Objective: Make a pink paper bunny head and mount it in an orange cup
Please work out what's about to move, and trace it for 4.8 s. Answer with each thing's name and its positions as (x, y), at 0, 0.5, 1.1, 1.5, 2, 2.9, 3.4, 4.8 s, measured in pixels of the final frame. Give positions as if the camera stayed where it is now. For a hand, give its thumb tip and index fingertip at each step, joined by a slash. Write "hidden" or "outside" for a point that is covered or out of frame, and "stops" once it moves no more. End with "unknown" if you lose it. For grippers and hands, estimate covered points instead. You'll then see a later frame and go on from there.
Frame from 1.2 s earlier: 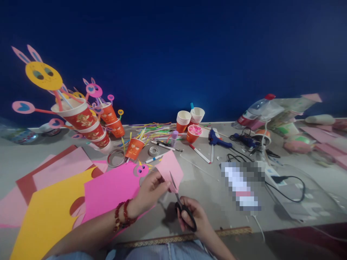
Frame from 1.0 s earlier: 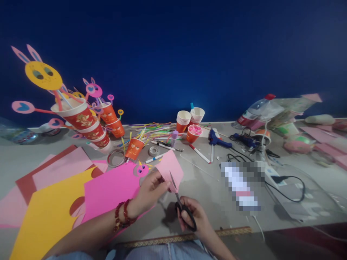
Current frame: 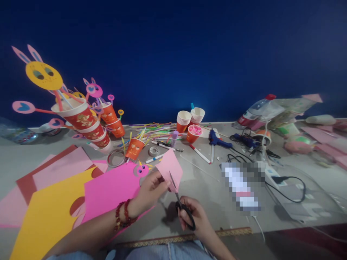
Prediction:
black-handled scissors: (179, 202) (179, 201) (179, 201) (182, 203) (179, 200) (172, 197) (166, 193) (170, 198)
small light pink paper sheet: (170, 168) (170, 167) (167, 170) (171, 169) (168, 171) (160, 166) (153, 164) (156, 168)
left hand: (172, 180)/(173, 186) (172, 179)/(173, 185) (172, 177)/(172, 185) (172, 174)/(172, 181) (172, 175)/(171, 181) (164, 171)/(165, 178) (156, 170)/(156, 175) (159, 173)/(161, 179)
right hand: (181, 212)/(183, 215) (179, 208)/(183, 214) (182, 210)/(181, 215) (185, 215)/(182, 216) (180, 208)/(179, 213) (173, 204)/(175, 210) (166, 199)/(168, 205) (170, 206)/(175, 210)

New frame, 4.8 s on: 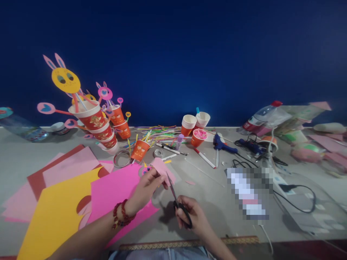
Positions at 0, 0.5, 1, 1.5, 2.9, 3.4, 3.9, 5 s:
small light pink paper sheet: (163, 170) (165, 171) (165, 171) (167, 172) (169, 174) (169, 174) (170, 175) (171, 177)
left hand: (166, 175)/(168, 181) (165, 176)/(167, 183) (166, 177)/(167, 185) (167, 177)/(167, 185) (167, 177)/(168, 188) (167, 177)/(167, 188) (167, 176)/(168, 189) (167, 178)/(167, 193)

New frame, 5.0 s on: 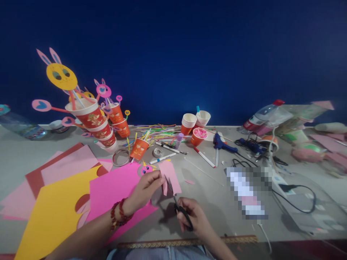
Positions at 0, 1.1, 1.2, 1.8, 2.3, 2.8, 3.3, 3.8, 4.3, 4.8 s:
black-handled scissors: (177, 203) (177, 202) (177, 203) (199, 180) (179, 181) (210, 145) (180, 177) (188, 172) (182, 183) (171, 193)
small light pink paper sheet: (170, 177) (170, 175) (170, 176) (170, 196) (171, 213) (202, 161) (198, 161) stops
narrow pink paper ear cutout: hidden hidden hidden (163, 195) (162, 203) (162, 187) (166, 190) (166, 181) (158, 172) (160, 173)
left hand: (165, 177)/(166, 192) (164, 175)/(161, 184) (165, 176)/(161, 184) (168, 185)/(161, 191) (168, 195)/(161, 201) (165, 185)/(160, 193) (170, 189)/(163, 192) (168, 184)/(169, 181) (164, 174)/(165, 180) (166, 175)/(166, 181)
right hand: (177, 214)/(181, 216) (176, 212)/(183, 215) (176, 211)/(183, 216) (179, 195)/(184, 181) (174, 198)/(178, 183) (208, 153)/(210, 148) (172, 188)/(179, 176) (173, 180)/(181, 176) (174, 189)/(176, 189) (167, 204)/(168, 202)

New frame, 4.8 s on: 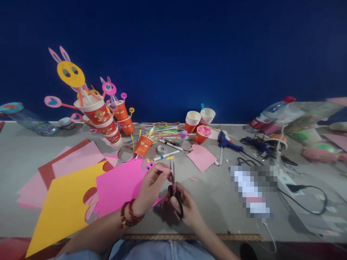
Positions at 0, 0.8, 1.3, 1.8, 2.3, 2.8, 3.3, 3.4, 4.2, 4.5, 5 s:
right hand: (171, 198)/(171, 197) (168, 197)/(171, 197) (167, 196)/(171, 196) (166, 195)/(171, 196) (169, 197)/(173, 199) (173, 200)/(175, 202) (173, 200)/(176, 201) (173, 200)/(176, 201) (172, 200)/(177, 202) (173, 199)/(179, 201) (173, 199)/(181, 200)

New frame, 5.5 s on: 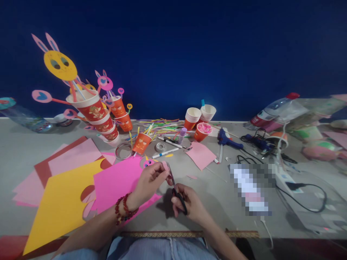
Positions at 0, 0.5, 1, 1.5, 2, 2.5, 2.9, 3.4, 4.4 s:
narrow pink paper ear cutout: (166, 167) (166, 167) (166, 167) (167, 168) (167, 170) (167, 175) stops
left hand: (171, 170)/(169, 177) (170, 170)/(170, 176) (169, 168)/(170, 177) (170, 169)/(170, 179) (170, 170)/(170, 180) (170, 172)/(169, 184) stops

